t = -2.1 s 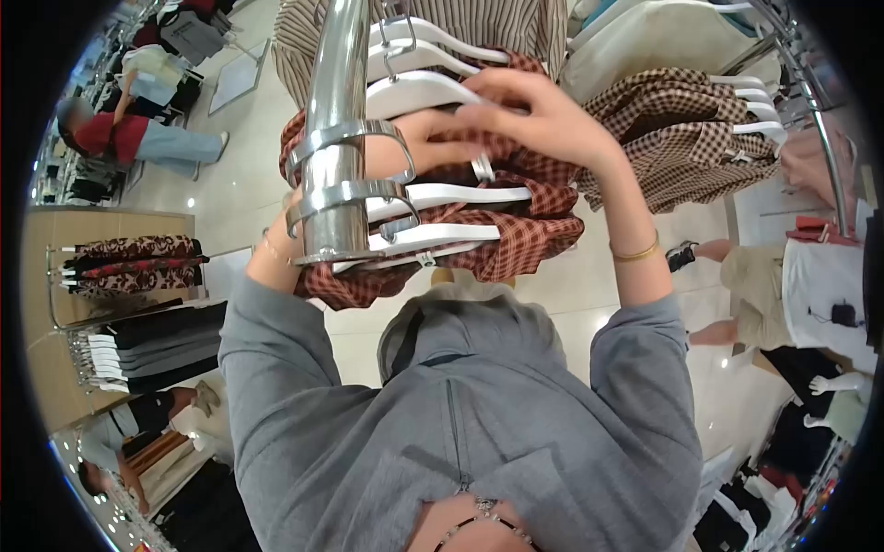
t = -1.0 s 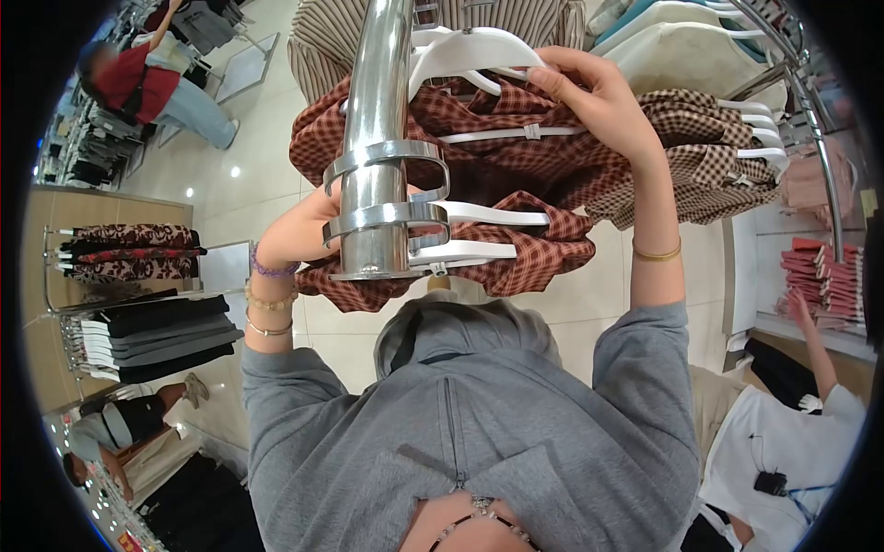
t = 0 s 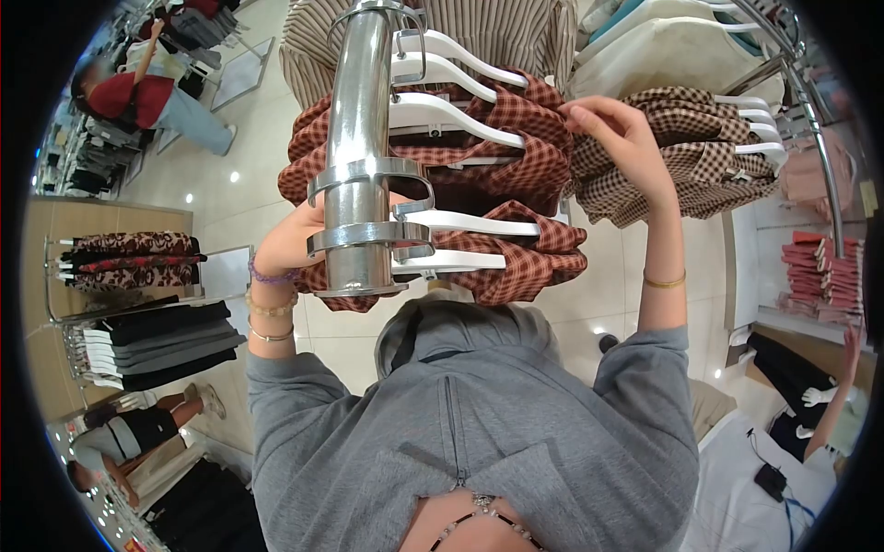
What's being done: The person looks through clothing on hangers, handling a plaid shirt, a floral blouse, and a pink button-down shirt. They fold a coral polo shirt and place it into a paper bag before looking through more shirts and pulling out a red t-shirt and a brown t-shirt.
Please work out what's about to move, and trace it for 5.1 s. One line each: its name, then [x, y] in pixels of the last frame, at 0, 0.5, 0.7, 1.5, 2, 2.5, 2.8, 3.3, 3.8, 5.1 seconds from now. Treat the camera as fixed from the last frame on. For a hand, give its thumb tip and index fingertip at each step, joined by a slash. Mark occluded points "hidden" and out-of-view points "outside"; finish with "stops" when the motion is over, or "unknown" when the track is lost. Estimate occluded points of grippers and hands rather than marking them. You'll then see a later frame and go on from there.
red plaid shirt on white hanger: [477, 232] [480, 234] [483, 233] [486, 234] [465, 171] [462, 166] [472, 176] [453, 160] [468, 244] [471, 240]
red plaid shirt on white hanger: [456, 166] [460, 166] [457, 161] [571, 148] [675, 256] [676, 330] [666, 285] [669, 208] [663, 225] [479, 206]
left hand: [355, 236]/[376, 209] [364, 230]/[388, 208] [377, 229]/[398, 207] [380, 240]/[405, 196] [387, 106]/[394, 104] [381, 95]/[393, 103] [373, 143]/[369, 103] [372, 129]/[370, 104] [336, 252]/[343, 209] [366, 248]/[368, 220]
right hand: [577, 114]/[565, 110] [523, 166]/[522, 134] [495, 164]/[490, 142] [719, 153]/[702, 135] [777, 312]/[778, 295] [756, 345]/[758, 333] [764, 296]/[766, 277] [784, 238]/[779, 216] [738, 210]/[736, 190] [450, 85]/[461, 23]

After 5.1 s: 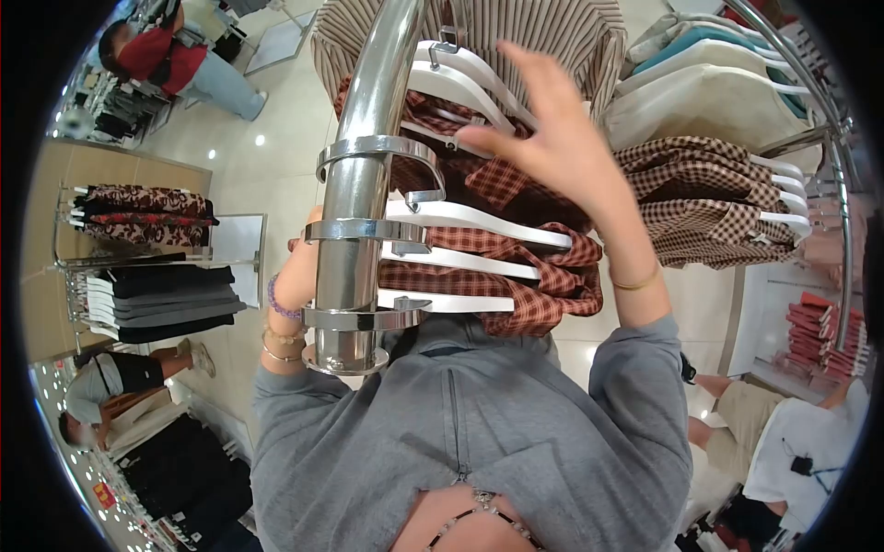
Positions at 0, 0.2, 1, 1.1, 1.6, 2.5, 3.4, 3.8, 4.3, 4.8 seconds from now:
red plaid shirt on white hanger: [470, 312] [470, 312] [470, 312] [470, 309] [435, 312] [441, 317] [450, 304] [461, 323] [454, 297] [454, 297]
red plaid shirt on white hanger: [477, 269] [475, 270] [471, 258] [474, 226] [463, 185] [463, 185] [463, 185] [463, 185] [463, 185] [477, 194]
red plaid shirt on white hanger: [490, 239] [490, 239] [495, 230] [498, 193] [503, 144] [503, 144] [503, 144] [503, 144] [503, 144] [508, 152]
red plaid shirt on white hanger: [463, 152] [480, 141] [562, 164] [604, 174] [667, 335] [655, 353] [659, 297] [563, 272] [449, 245] [473, 251]
red plaid shirt on white hanger: [490, 117] [490, 117] [490, 117] [490, 117] [490, 117] [490, 117] [490, 117] [490, 117] [487, 94] [531, 84]
left hand: [372, 265]/[377, 238] [375, 258]/[381, 233] [368, 235]/[370, 216] [373, 197]/[378, 170] [388, 304]/[398, 269] [418, 257]/[431, 269] [399, 295]/[414, 312] [396, 326]/[408, 321] [367, 270]/[353, 214] [394, 142]/[389, 96]
right hand: [478, 115]/[500, 49] [514, 94]/[512, 54] [659, 75]/[651, 56] [699, 92]/[698, 76] [763, 317]/[775, 288] [746, 337]/[757, 306] [713, 258]/[716, 231] [583, 251]/[581, 196] [520, 127]/[509, 99] [569, 24]/[560, 20]

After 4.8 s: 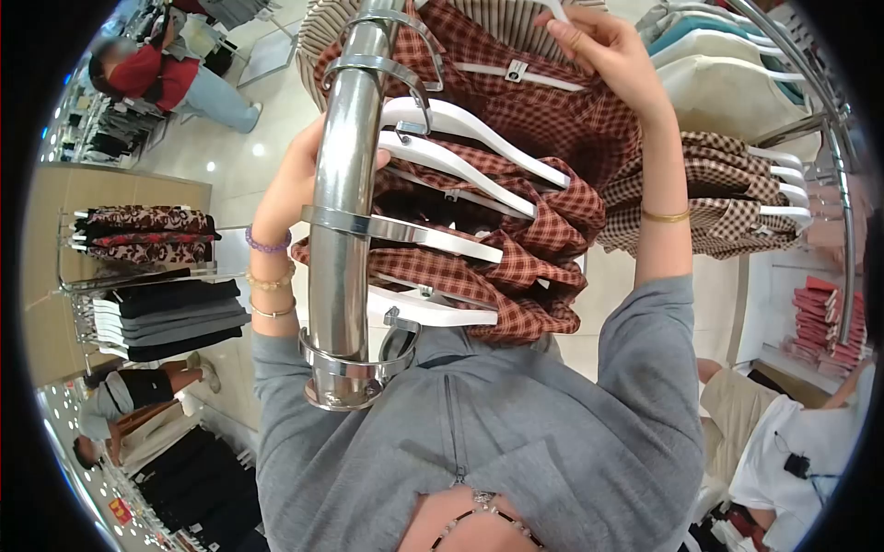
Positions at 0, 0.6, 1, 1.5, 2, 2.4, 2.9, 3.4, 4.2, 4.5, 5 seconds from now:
red plaid shirt on white hanger: [470, 207] [474, 186] [471, 192] [462, 195] [466, 216] stops
red plaid shirt on white hanger: [497, 163] [497, 130] [494, 145] [485, 145] [484, 179] [475, 184] [472, 156] [460, 143] [455, 157] [422, 152] [476, 162]
red plaid shirt on white hanger: [518, 90] [626, 166] [631, 191] [639, 193] [637, 188] [635, 181] [643, 187] [636, 185] [593, 137] [561, 113] [608, 125]
left hand: [381, 163]/[374, 115] [403, 125]/[394, 87] [402, 120]/[376, 99] [380, 163]/[381, 139] [404, 148]/[397, 103] [417, 148]/[375, 139] [416, 206]/[409, 155] [472, 121]/[472, 111] [435, 184]/[453, 141] [333, 173]/[329, 126] [365, 164]/[373, 145]
right hand: [552, 27]/[543, 23] [681, 99]/[670, 80] [695, 137]/[687, 122] [699, 140]/[692, 127] [696, 137]/[689, 123] [697, 140]/[690, 128] [695, 152]/[690, 136] [699, 161]/[693, 147] [641, 76]/[637, 54] [569, 48]/[569, 36] [701, 43]/[675, 31]

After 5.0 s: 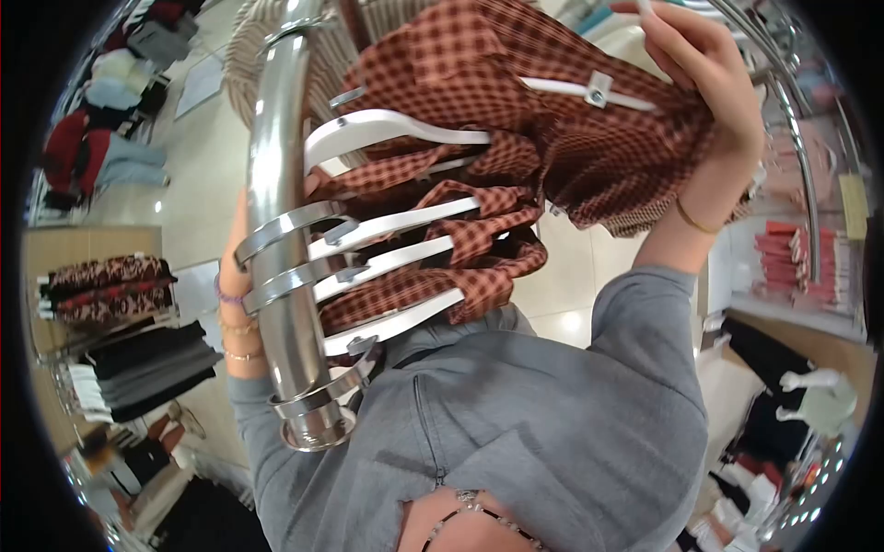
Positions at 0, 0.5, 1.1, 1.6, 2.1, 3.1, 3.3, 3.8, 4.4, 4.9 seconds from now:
red plaid shirt on white hanger: [421, 221] [421, 221] [421, 221] [421, 221] [421, 221] [421, 221] [421, 221] [428, 254] [411, 193] [459, 187]
red plaid shirt on white hanger: [421, 166] [399, 170] [392, 157] [400, 180] [413, 169] [413, 173] [423, 173] [422, 170] [450, 128] [450, 128]
red plaid shirt on white hanger: [552, 110] [508, 123] [468, 115] [431, 111] [440, 100] [468, 100] stops
left hand: [309, 185]/[315, 164] [307, 183]/[310, 149] [292, 161]/[287, 136] [273, 194]/[284, 168] [324, 174]/[331, 161] [422, 135]/[423, 130] [434, 133]/[429, 123] [411, 164]/[414, 125] [362, 178]/[371, 160] [426, 200]/[450, 154]
right hand: [646, 20]/[616, 9] [506, 31]/[487, 13] [448, 64]/[439, 48] [513, 58]/[507, 52] [496, 58]/[510, 23] [450, 122]/[444, 91] [484, 129]/[477, 96] [469, 236]/[449, 212] [468, 140]/[469, 121] [488, 259]/[490, 236]

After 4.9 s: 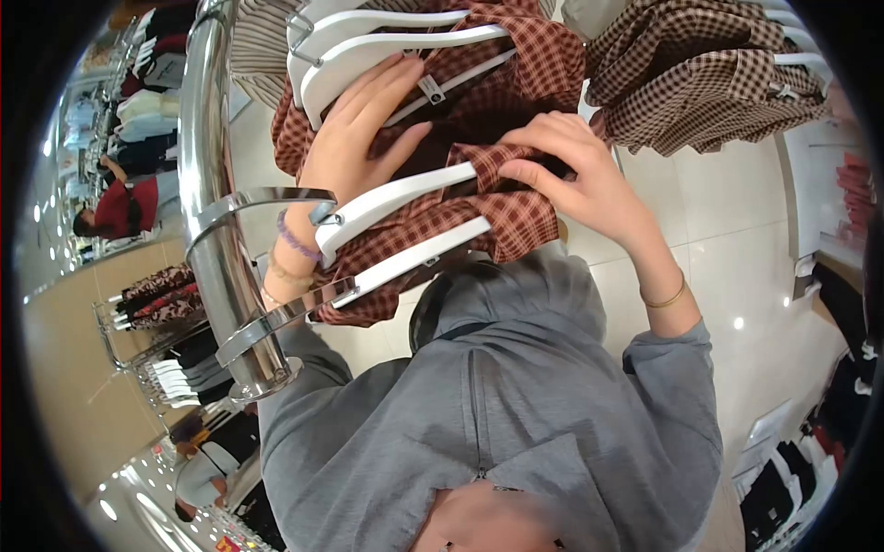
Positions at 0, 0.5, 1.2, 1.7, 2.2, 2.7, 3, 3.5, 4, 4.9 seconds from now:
red plaid shirt on white hanger: [428, 262] [428, 262] [428, 262] [366, 264] [368, 247] [403, 222] [421, 187] [488, 163] stops
red plaid shirt on white hanger: [449, 97] [434, 118] [291, 123] [291, 123] [291, 123] [291, 123] [291, 123] [291, 123] [291, 123] hidden
red plaid shirt on white hanger: [428, 200] [423, 213] [465, 134] [408, 136] [419, 89] [419, 89] [419, 89] [419, 89] [419, 89] hidden
brown checked shirt on white hanger: [711, 103] [711, 103] [711, 103] [711, 103] [711, 103] [711, 103] [711, 103] [711, 103] [791, 132] [784, 110]
left hand: [420, 122]/[424, 64] [420, 82]/[410, 71] [323, 126]/[325, 105] [354, 154]/[356, 128] [321, 235]/[348, 218] [339, 198]/[363, 196] [314, 192]/[293, 175] [729, 300]/[734, 292] [815, 119]/[821, 104] [795, 67]/[780, 39]
right hand: [508, 175]/[509, 149] [513, 200]/[512, 181] [500, 118]/[512, 100] [449, 267]/[468, 233] [453, 210]/[457, 206] [420, 170]/[429, 147] [554, 198]/[573, 161] [738, 335]/[742, 322] [803, 249]/[800, 239] unknown

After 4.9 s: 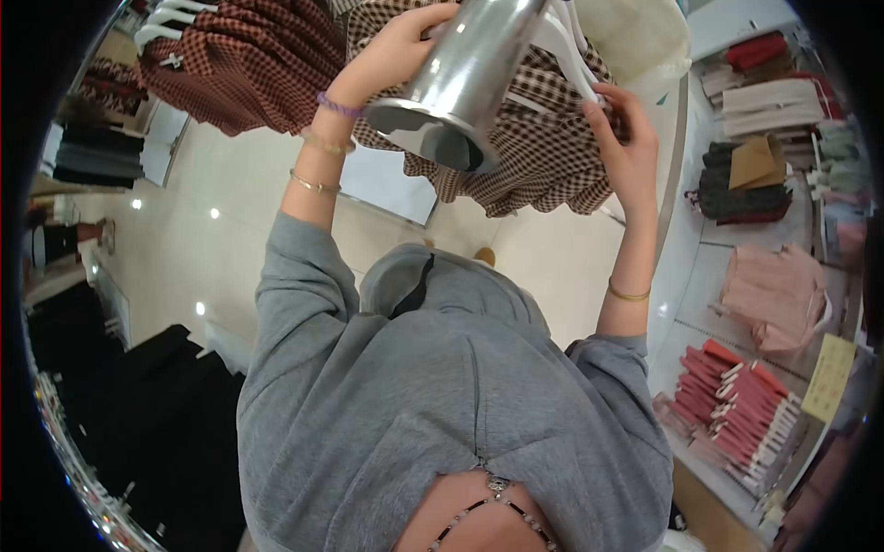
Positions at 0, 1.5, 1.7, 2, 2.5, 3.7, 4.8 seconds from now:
brown checked shirt on white hanger: [511, 145] [460, 158] [476, 148] [494, 130] [480, 134] [430, 247] [392, 173]
brown checked shirt on white hanger: [537, 73] [537, 73] [537, 73] [537, 73] [537, 73] [440, 200] [436, 138]
brown checked shirt on white hanger: [565, 65] [565, 65] [565, 65] [565, 65] [565, 65] [495, 109] [498, 116]
left hand: [457, 35]/[465, 9] [472, 111]/[464, 104] [470, 119]/[475, 109] [459, 124]/[468, 111] [482, 151]/[464, 120] [521, 180]/[523, 177] [551, 110]/[552, 116]
right hand: [588, 106]/[596, 93] [565, 131]/[558, 108] [572, 124]/[565, 102] [577, 118]/[569, 96] [556, 140]/[545, 117] [587, 125]/[596, 88] [552, 104]/[552, 66]

